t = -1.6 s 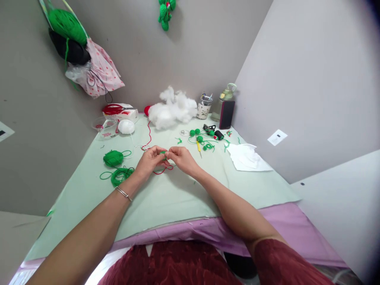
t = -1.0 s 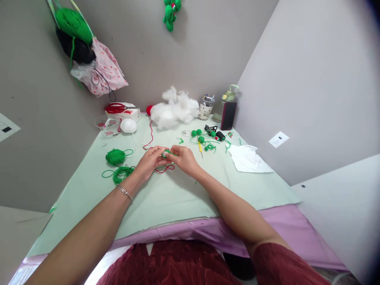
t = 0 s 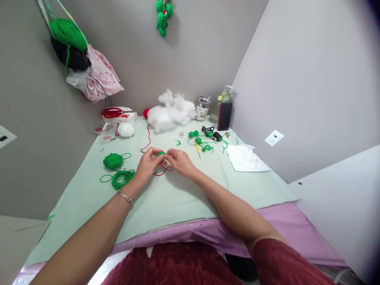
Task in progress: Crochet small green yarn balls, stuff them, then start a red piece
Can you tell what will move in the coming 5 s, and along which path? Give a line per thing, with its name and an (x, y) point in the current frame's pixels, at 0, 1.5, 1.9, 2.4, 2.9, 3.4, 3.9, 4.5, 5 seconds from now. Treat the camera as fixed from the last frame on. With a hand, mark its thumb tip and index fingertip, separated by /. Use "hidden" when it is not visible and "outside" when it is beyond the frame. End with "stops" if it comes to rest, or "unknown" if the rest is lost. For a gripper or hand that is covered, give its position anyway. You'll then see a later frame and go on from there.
small green crochet ball: (160, 154) (164, 162) stops
tuft of white stuffing: hidden hidden hidden hidden hidden (151, 151) (142, 149) (145, 157) (148, 157)
tuft of white stuffing: hidden hidden hidden hidden hidden (157, 144) (166, 125) (177, 82) hidden
left hand: (167, 154)/(162, 153) (169, 162)/(166, 162) (169, 162)/(166, 162) (169, 162)/(168, 160) (168, 163)/(167, 158) (155, 145)/(152, 143) (152, 143)/(146, 146) (151, 146)/(151, 141) (154, 145)/(157, 145)

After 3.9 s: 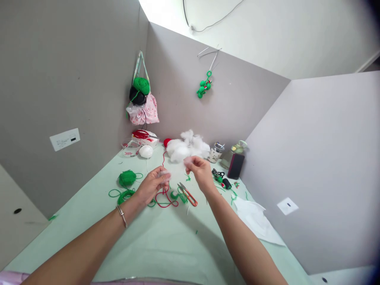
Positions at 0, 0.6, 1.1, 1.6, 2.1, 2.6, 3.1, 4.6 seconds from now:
small green crochet ball: (174, 195) (174, 195) (174, 196) (177, 191) (177, 189) (179, 193) (169, 203) (174, 192)
tuft of white stuffing: (162, 177) (159, 184) (161, 185) (169, 194) (170, 194) (172, 194) (174, 188) (172, 188)
tuft of white stuffing: (189, 162) (207, 133) hidden hidden hidden hidden hidden hidden
left hand: (173, 175)/(166, 175) (168, 175)/(169, 170) (170, 174)/(172, 175) (183, 197)/(181, 195) (180, 191)/(180, 196) (176, 189)/(176, 186) (175, 189)/(179, 182) (176, 188)/(175, 185)
right hand: (189, 159)/(190, 161) (218, 139)/(218, 129) (180, 198)/(176, 196) (181, 187)/(180, 192) (191, 181)/(192, 187) (177, 194)/(184, 204) (169, 200)/(178, 209) (176, 193)/(179, 201)

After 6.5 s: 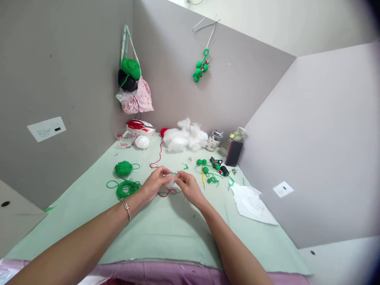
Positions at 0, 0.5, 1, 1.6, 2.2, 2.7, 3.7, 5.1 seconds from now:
left hand: (175, 176)/(170, 174) (170, 170)/(170, 167) (175, 174)/(171, 173) (173, 170)/(173, 169) (173, 171)/(173, 170) (176, 175)/(175, 172) (174, 173)/(175, 172) (172, 172)/(169, 172)
right hand: (174, 178)/(177, 183) (171, 181)/(176, 185) (176, 177)/(178, 182) (174, 178)/(177, 182) (171, 181)/(171, 186) (181, 171)/(182, 177) (174, 178)/(177, 184) (172, 176)/(175, 182)

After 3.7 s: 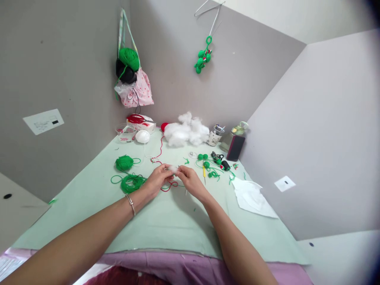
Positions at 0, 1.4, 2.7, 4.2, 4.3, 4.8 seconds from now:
tuft of white stuffing: (174, 169) (171, 175) stops
left hand: (175, 167)/(176, 166) (173, 166)/(170, 166) (177, 168)/(173, 166) (175, 169)/(169, 166) stops

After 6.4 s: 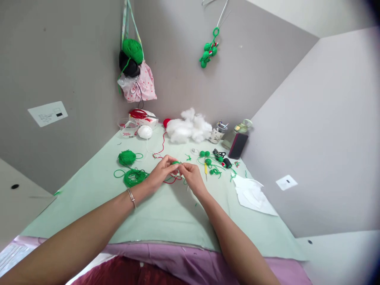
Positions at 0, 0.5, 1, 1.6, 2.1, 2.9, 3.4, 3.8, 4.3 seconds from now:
small green crochet ball: (176, 164) (172, 165) (169, 158) (171, 162) (168, 159) (168, 160) (170, 161) stops
yellow crochet hook: (206, 169) (206, 169) (206, 167) (186, 172) (181, 175) (179, 172) (183, 175) (182, 179) (174, 172)
left hand: (179, 165)/(177, 163) (174, 160)/(174, 157) (174, 159)/(172, 156) (174, 164)/(170, 160) (171, 161)/(168, 158) (172, 162)/(169, 160) (173, 163)/(170, 161) (174, 163)/(173, 163) (175, 160)/(176, 156)
right hand: (178, 165)/(182, 175) (172, 172)/(171, 180) (204, 167)/(203, 165) (186, 173)/(180, 172) (178, 170)/(173, 172) (175, 170)/(177, 173) (178, 167)/(175, 171) (176, 167)/(175, 172) (171, 173)/(173, 177)

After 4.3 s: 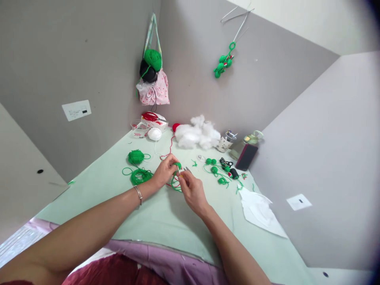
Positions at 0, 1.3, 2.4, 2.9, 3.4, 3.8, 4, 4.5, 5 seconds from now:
small green crochet ball: (178, 166) (181, 169) (180, 165) (177, 165) (178, 166) (179, 168) (179, 168) (179, 170) (174, 159)
yellow crochet hook: (181, 176) (184, 179) (187, 180) (188, 186) (190, 187) (192, 186) (194, 185) (191, 181) (188, 177)
left hand: (182, 164)/(182, 160) (184, 170)/(179, 169) (184, 166)/(182, 164) (181, 167)/(182, 165) (181, 169)/(183, 166) (182, 171)/(184, 169) (182, 172)/(185, 170) (184, 170)/(184, 171) (177, 160)/(178, 159)
right hand: (177, 176)/(179, 180) (180, 171)/(180, 179) (182, 168)/(183, 178) (183, 172)/(177, 172) (183, 173)/(177, 174) (184, 174)/(179, 175) (185, 173)/(180, 175) (178, 178)/(181, 183) (186, 175)/(180, 179)

